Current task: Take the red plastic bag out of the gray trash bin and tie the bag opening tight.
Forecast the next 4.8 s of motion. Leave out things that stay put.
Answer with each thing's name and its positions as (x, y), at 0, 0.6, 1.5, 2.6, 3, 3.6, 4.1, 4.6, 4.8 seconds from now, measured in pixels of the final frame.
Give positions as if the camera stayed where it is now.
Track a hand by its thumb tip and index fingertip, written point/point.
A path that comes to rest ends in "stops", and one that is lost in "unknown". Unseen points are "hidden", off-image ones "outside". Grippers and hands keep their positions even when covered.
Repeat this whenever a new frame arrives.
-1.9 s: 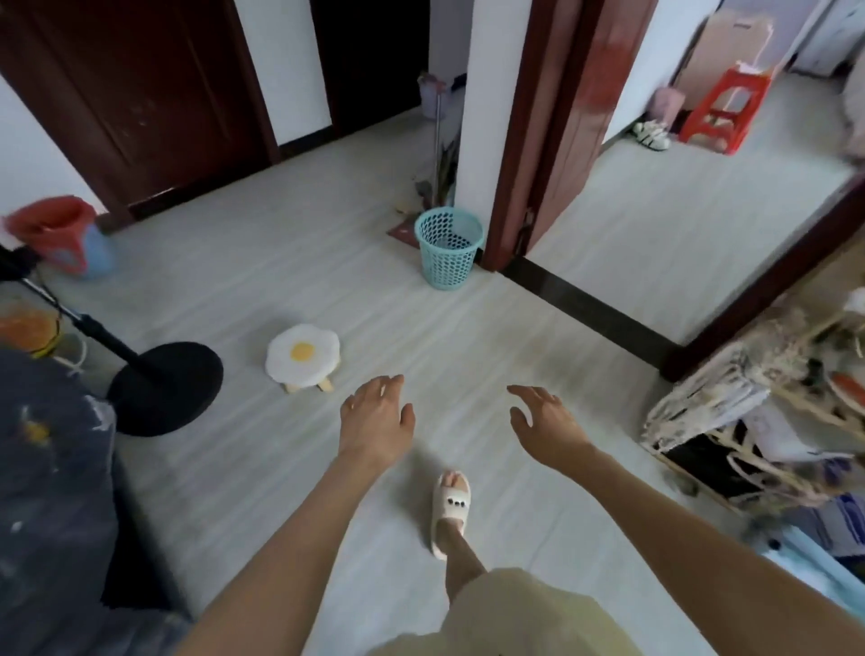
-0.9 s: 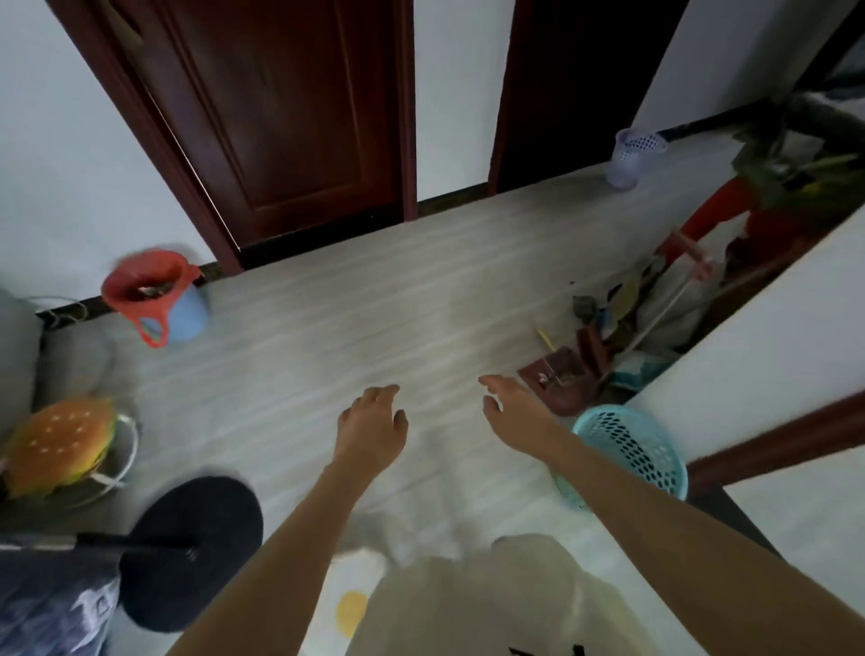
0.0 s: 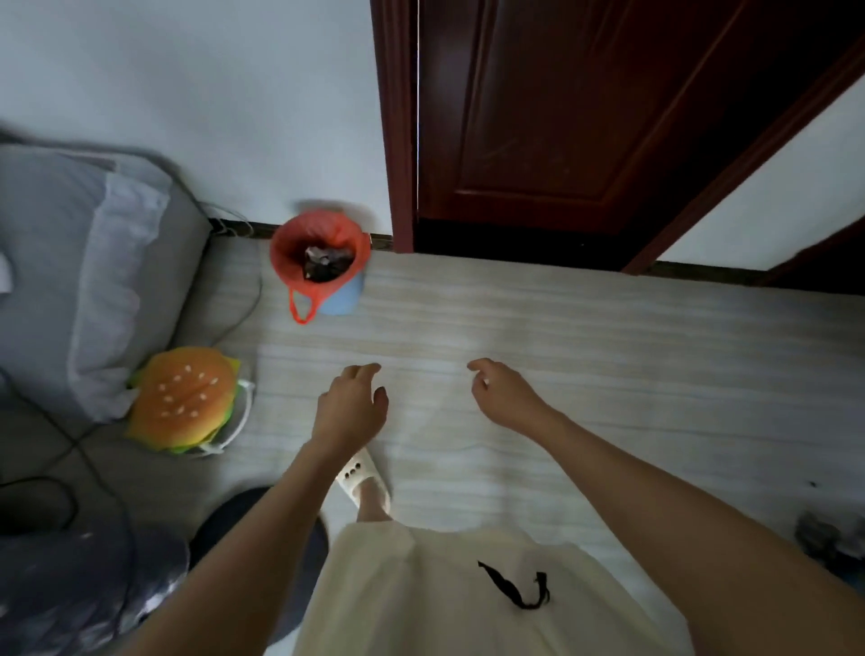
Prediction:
red plastic trash bag: (320, 256) (320, 256) (320, 256) (329, 261) (328, 256) (313, 263) (310, 267) (287, 239) (269, 216)
left hand: (380, 387)/(374, 361) (251, 180)/(259, 175) (285, 179)/(299, 179) (344, 224)/(341, 223) (337, 216)/(343, 211) (302, 240)/(309, 222) (296, 229)/(297, 230) (309, 212)/(314, 211) (310, 183)/(322, 166)
right hand: (476, 378)/(468, 364) (340, 188)/(344, 190) (309, 202)/(317, 205) (365, 259)/(375, 272) (374, 251)/(380, 254) (323, 281)/(362, 272) (343, 285)/(344, 299) (334, 227)/(324, 225) (328, 211)/(324, 206)

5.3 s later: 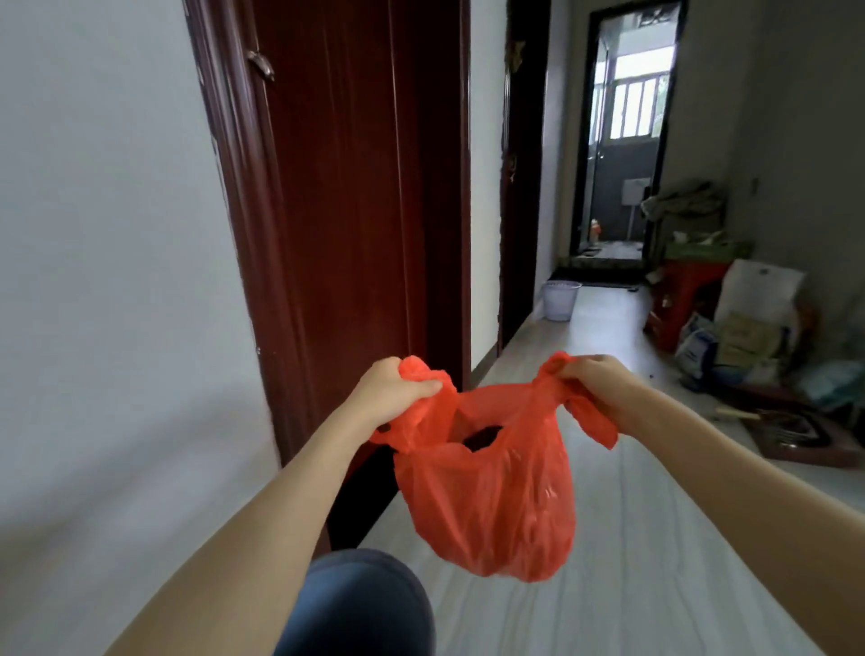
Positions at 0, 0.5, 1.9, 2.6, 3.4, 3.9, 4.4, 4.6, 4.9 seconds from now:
red plastic trash bag: (489, 480) (630, 653) outside outside outside outside outside outside outside
left hand: (442, 383)/(427, 384) (564, 492)/(552, 497) (650, 650)/(611, 569) (579, 587)/(574, 571) (593, 596)/(598, 603) (601, 605)/(617, 612) (595, 608)/(607, 613) (592, 612)/(605, 613) (588, 604)/(593, 609)
right hand: (560, 378)/(552, 379) (703, 512)/(688, 512) outside/(724, 625) (722, 602)/(705, 612) (705, 626)/(675, 615) (678, 649)/(667, 626) (682, 643)/(672, 634) (670, 637)/(668, 636) (661, 633)/(654, 628)

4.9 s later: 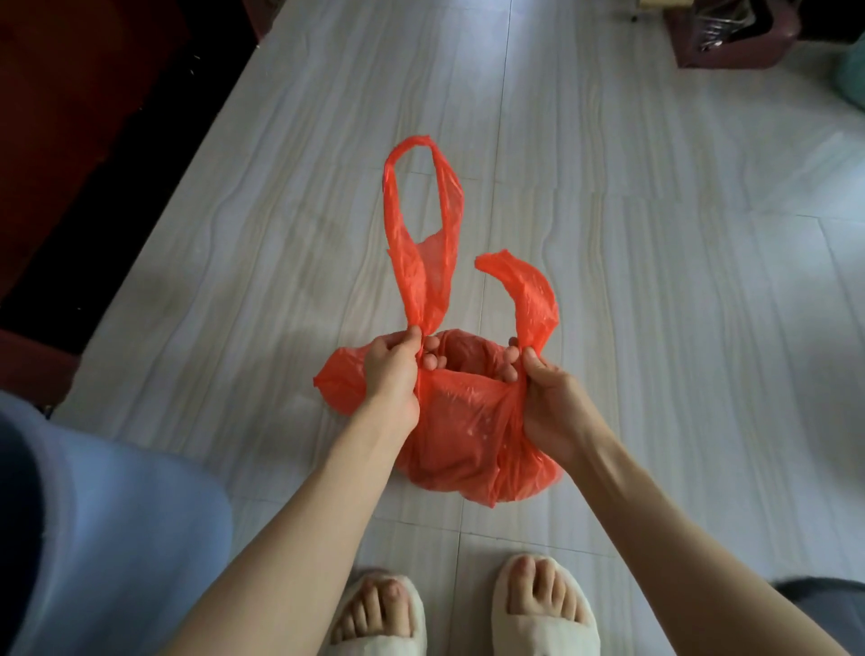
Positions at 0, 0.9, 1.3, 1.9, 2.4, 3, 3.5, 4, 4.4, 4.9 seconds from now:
red plastic trash bag: (462, 422) (466, 420) (462, 425) (465, 426) (472, 417) (489, 437) (477, 402) (489, 427) (502, 420) (501, 419)
left hand: (420, 327)/(426, 334) (458, 361)/(466, 333) (458, 352)/(458, 315) (484, 364)/(489, 339) (438, 365)/(451, 365) (425, 402)/(434, 382) (393, 343)/(409, 377) (469, 408)/(412, 423) (376, 339)/(380, 394) (439, 424)/(431, 380)
right hand: (516, 345)/(505, 350) (489, 346)/(471, 339) (499, 376)/(485, 388) (492, 357)/(469, 360) (546, 363)/(518, 346) (575, 368)/(554, 348) (568, 367)/(561, 346) (564, 354)/(554, 329) (602, 373)/(614, 355) (556, 346)/(592, 330)

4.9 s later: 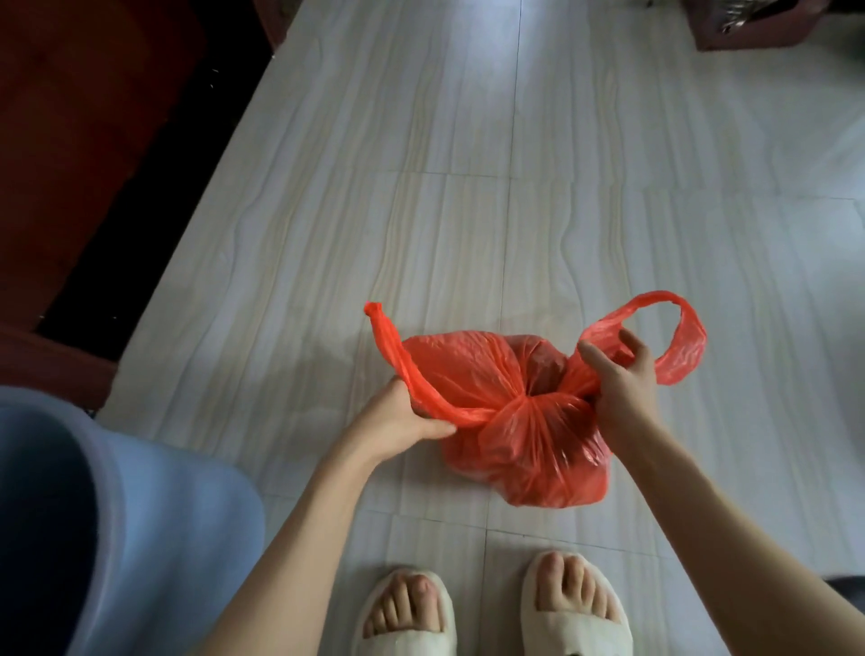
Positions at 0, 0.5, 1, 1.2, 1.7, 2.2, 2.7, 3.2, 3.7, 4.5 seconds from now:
red plastic trash bag: (524, 417) (486, 424) (498, 430) (492, 428) (490, 450) (455, 355) (457, 392) (444, 391) (445, 405) (450, 428)
left hand: (462, 422)/(453, 379) (472, 326)/(490, 342) (545, 403)/(479, 323) (503, 345)/(467, 354) (473, 345)/(483, 395) (445, 342)/(446, 330) (447, 373)/(460, 369) (454, 399)/(461, 390) (409, 334)/(414, 318) (443, 338)/(447, 384)
right hand: (579, 342)/(615, 325) (568, 378)/(566, 340) (583, 360)/(584, 354) (591, 336)/(584, 340) (529, 335)/(515, 335) (524, 401)/(518, 407) (549, 343)/(526, 323) (494, 365)/(487, 361) (500, 413)/(502, 412) (506, 302)/(495, 316)

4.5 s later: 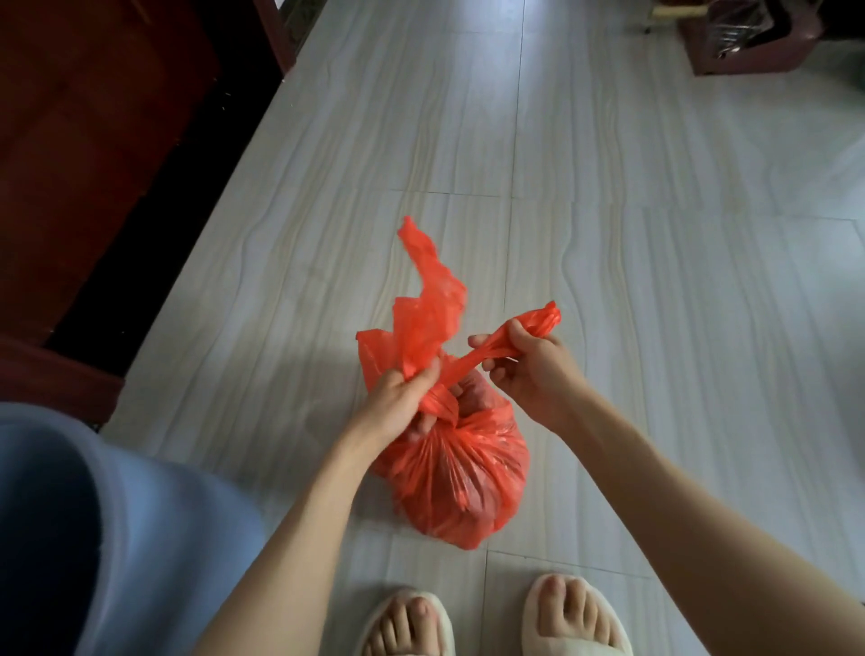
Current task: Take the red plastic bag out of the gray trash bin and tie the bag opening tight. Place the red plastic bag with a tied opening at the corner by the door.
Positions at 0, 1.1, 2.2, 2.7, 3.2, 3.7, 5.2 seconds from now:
red plastic trash bag: (450, 446) (440, 420) (440, 428) (457, 463) (475, 415) (827, 145) hidden
left hand: (443, 357)/(447, 403) (441, 387)/(437, 380) (394, 339)/(409, 354) (369, 389)/(377, 410) (402, 343)/(408, 367) (509, 100)/(468, 117) unknown
right hand: (506, 322)/(494, 336) (477, 401)/(469, 408) (442, 380)/(463, 402) (490, 434)/(511, 452) (522, 361)/(526, 370) outside/(851, 159) unknown

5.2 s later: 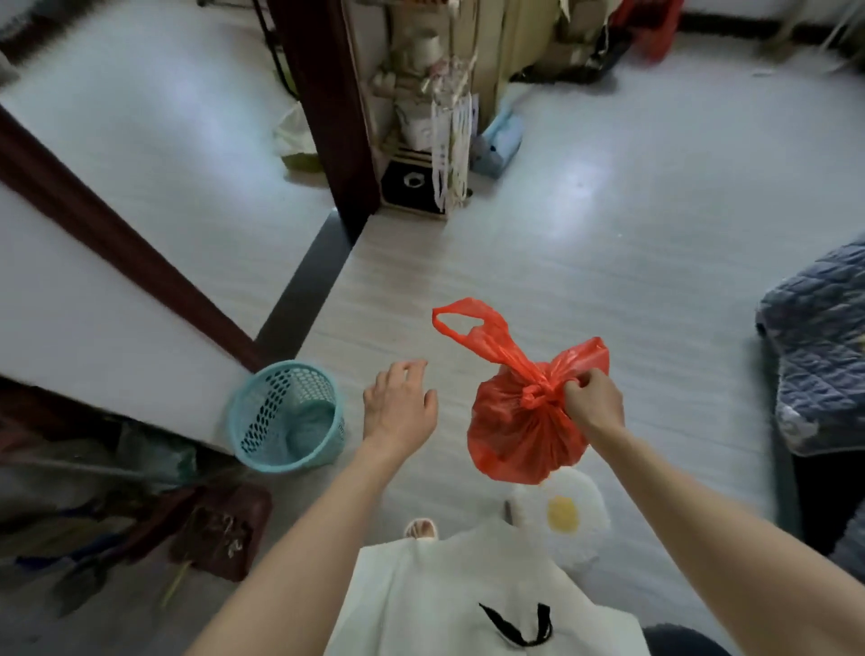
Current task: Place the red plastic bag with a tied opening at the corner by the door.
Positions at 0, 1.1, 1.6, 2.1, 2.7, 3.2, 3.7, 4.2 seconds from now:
red plastic trash bag: (530, 417) (662, 95) (749, 39) outside outside outside outside outside
left hand: (430, 387)/(420, 357) (630, 42)/(625, 38) outside outside outside outside outside outside
right hand: (573, 382)/(569, 382) (701, 74)/(696, 83) (788, 22)/(783, 29) outside outside outside outside outside

